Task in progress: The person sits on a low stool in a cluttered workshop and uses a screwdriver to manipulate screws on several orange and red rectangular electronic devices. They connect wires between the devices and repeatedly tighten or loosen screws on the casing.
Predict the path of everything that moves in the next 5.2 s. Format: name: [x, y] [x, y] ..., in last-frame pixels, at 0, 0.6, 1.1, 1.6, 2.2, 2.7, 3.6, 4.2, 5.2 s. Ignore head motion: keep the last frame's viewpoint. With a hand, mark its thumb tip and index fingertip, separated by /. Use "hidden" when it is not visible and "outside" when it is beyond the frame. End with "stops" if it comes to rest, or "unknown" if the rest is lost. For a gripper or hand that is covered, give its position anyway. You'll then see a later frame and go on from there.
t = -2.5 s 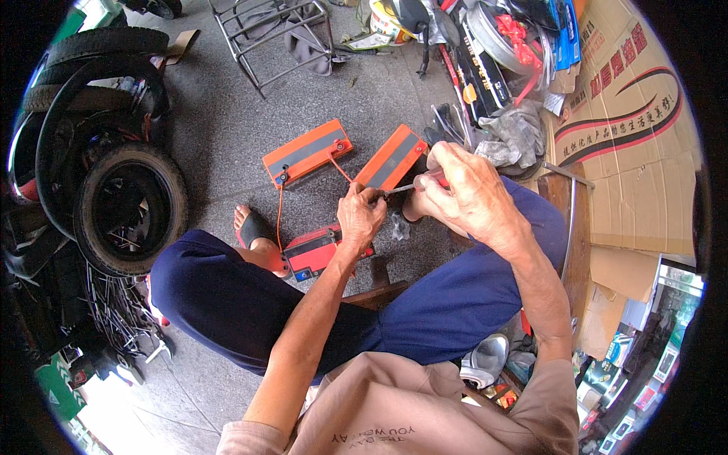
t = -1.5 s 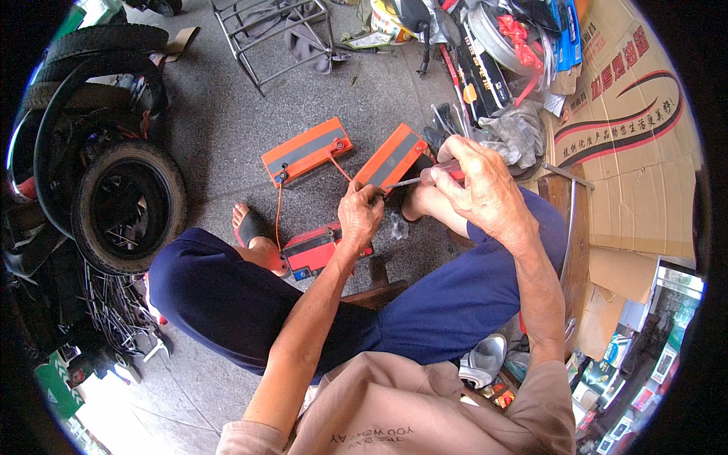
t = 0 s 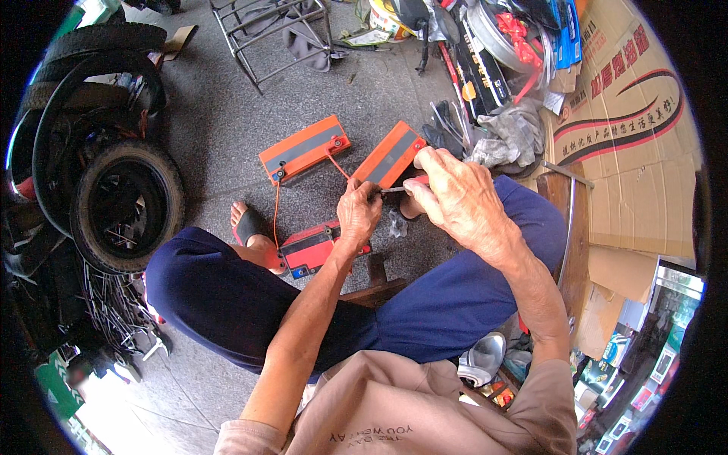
red-handled screwdriver: [419, 184] [442, 170] [437, 175] [439, 182] [448, 166] [457, 156] [409, 213] [411, 203] hidden
small terminal screw: [379, 191] hidden hidden hidden hidden [361, 170] [385, 168] [394, 172] [376, 194]
left hand: [377, 196]/[375, 189] [382, 194]/[376, 189] [381, 196]/[378, 191] [378, 195]/[375, 192] [364, 188]/[361, 185] [357, 168]/[356, 166] [380, 169]/[381, 163] [370, 174]/[373, 174] [371, 195]/[364, 189]
right hand: [413, 184]/[425, 165] [438, 160]/[454, 148] [434, 168]/[452, 160] [431, 177]/[449, 166] [456, 152]/[471, 151] [467, 140]/[485, 144] [388, 174]/[392, 166] [396, 176]/[396, 172] [381, 192]/[383, 190]

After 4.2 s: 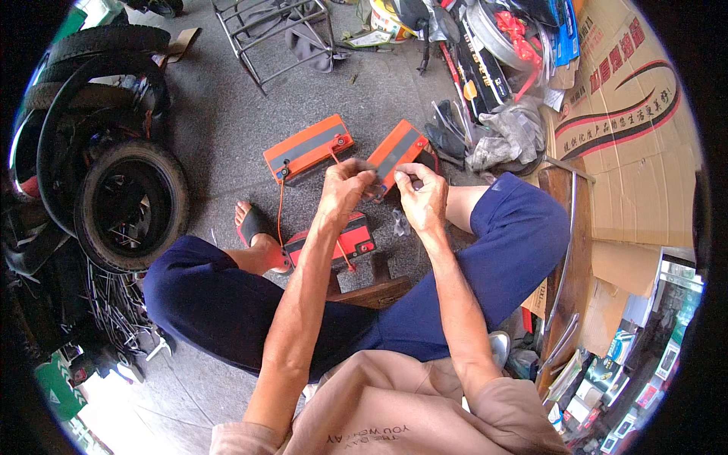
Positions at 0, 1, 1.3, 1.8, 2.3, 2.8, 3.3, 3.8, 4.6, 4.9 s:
red-handled screwdriver: [414, 200] hidden hidden [403, 216] [404, 228] [402, 223] [418, 178] [413, 178] [412, 186] [418, 164]
orange battery with grey stripe: [394, 156] [394, 156] [394, 156] [394, 156] [394, 156] [394, 156] [385, 153] [383, 155] [371, 161] [373, 162]
short red connecting wire: [336, 157] [345, 170] stops
small terminal screw: [397, 169] [380, 192] [379, 193] [394, 188] [394, 187] hidden hidden hidden hidden hidden
left hand: [373, 172]/[376, 172] [374, 193]/[368, 187] [372, 196]/[368, 186] [374, 195]/[368, 189] [376, 191]/[370, 193] [373, 196]/[365, 193] [371, 200]/[366, 187] [360, 201]/[358, 190] [358, 202]/[333, 185] [356, 205]/[336, 179]
right hand: [399, 173]/[399, 170] [385, 190]/[386, 188] [382, 190]/[384, 188] [397, 185]/[397, 185] [397, 186]/[397, 187] [407, 171]/[405, 173] [420, 130]/[418, 133] [417, 130]/[412, 136] [406, 137]/[406, 140] [405, 119]/[408, 120]

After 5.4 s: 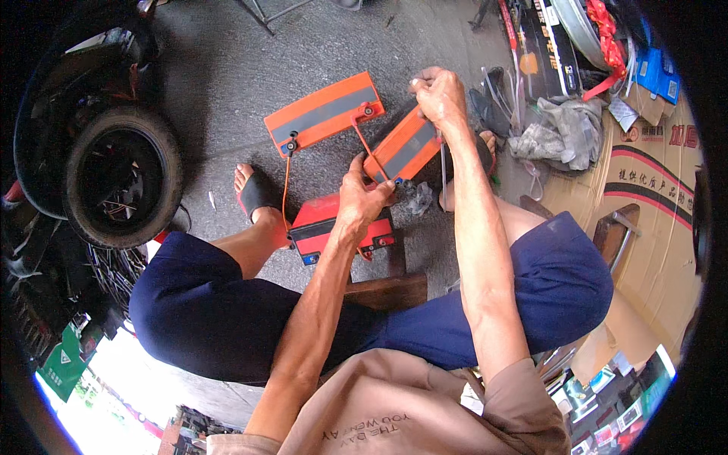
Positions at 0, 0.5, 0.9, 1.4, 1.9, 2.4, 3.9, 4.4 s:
red-handled screwdriver: [441, 139] [448, 155] [453, 170] [459, 189] [436, 214] [431, 208] [428, 224] [422, 229]
orange battery with grey stripe: [405, 147] [407, 147] [416, 148] [418, 144] [425, 137] stops
left hand: [390, 183]/[368, 154] [390, 180]/[368, 151] [390, 183]/[376, 147] [381, 180]/[368, 150] [387, 168]/[376, 151] [390, 162]/[383, 152] [396, 179]/[382, 153] [393, 177]/[380, 149]
right hand: [415, 81]/[412, 83] [417, 92]/[420, 90] [428, 96]/[431, 95] [461, 121]/[459, 121] [440, 156]/[437, 154] [447, 153]/[444, 150] [426, 173]/[423, 171] [419, 181]/[414, 181]

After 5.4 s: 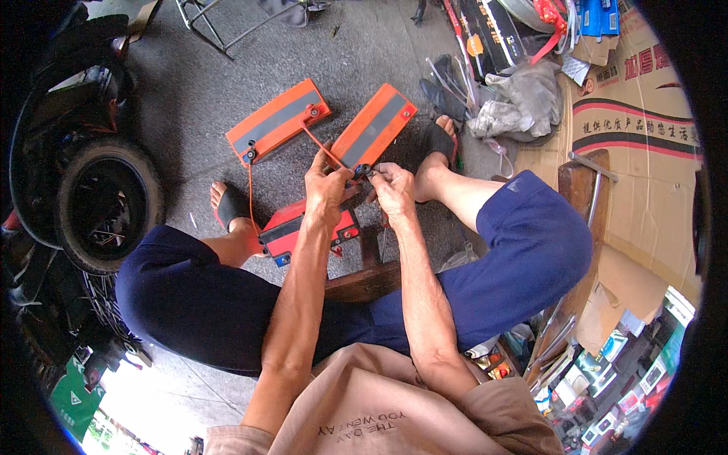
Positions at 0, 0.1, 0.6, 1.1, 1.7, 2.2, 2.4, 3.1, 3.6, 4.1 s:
small terminal screw: [369, 173] [370, 172] hidden hidden [361, 171] [357, 178] [355, 181] [354, 184] [366, 173] [365, 169]
left hand: [349, 171]/[331, 146] [349, 167]/[328, 145] [347, 169]/[327, 149] [343, 171]/[327, 165] [352, 173]/[342, 170] stops
right hand: [372, 172]/[369, 171] [372, 170]/[371, 169] [374, 165]/[373, 166] [383, 157]/[383, 154] [367, 173]/[369, 171] [360, 179]/[362, 177] [359, 181]/[363, 177] [358, 184]/[363, 182] [370, 173]/[373, 173] [369, 170]/[372, 167]

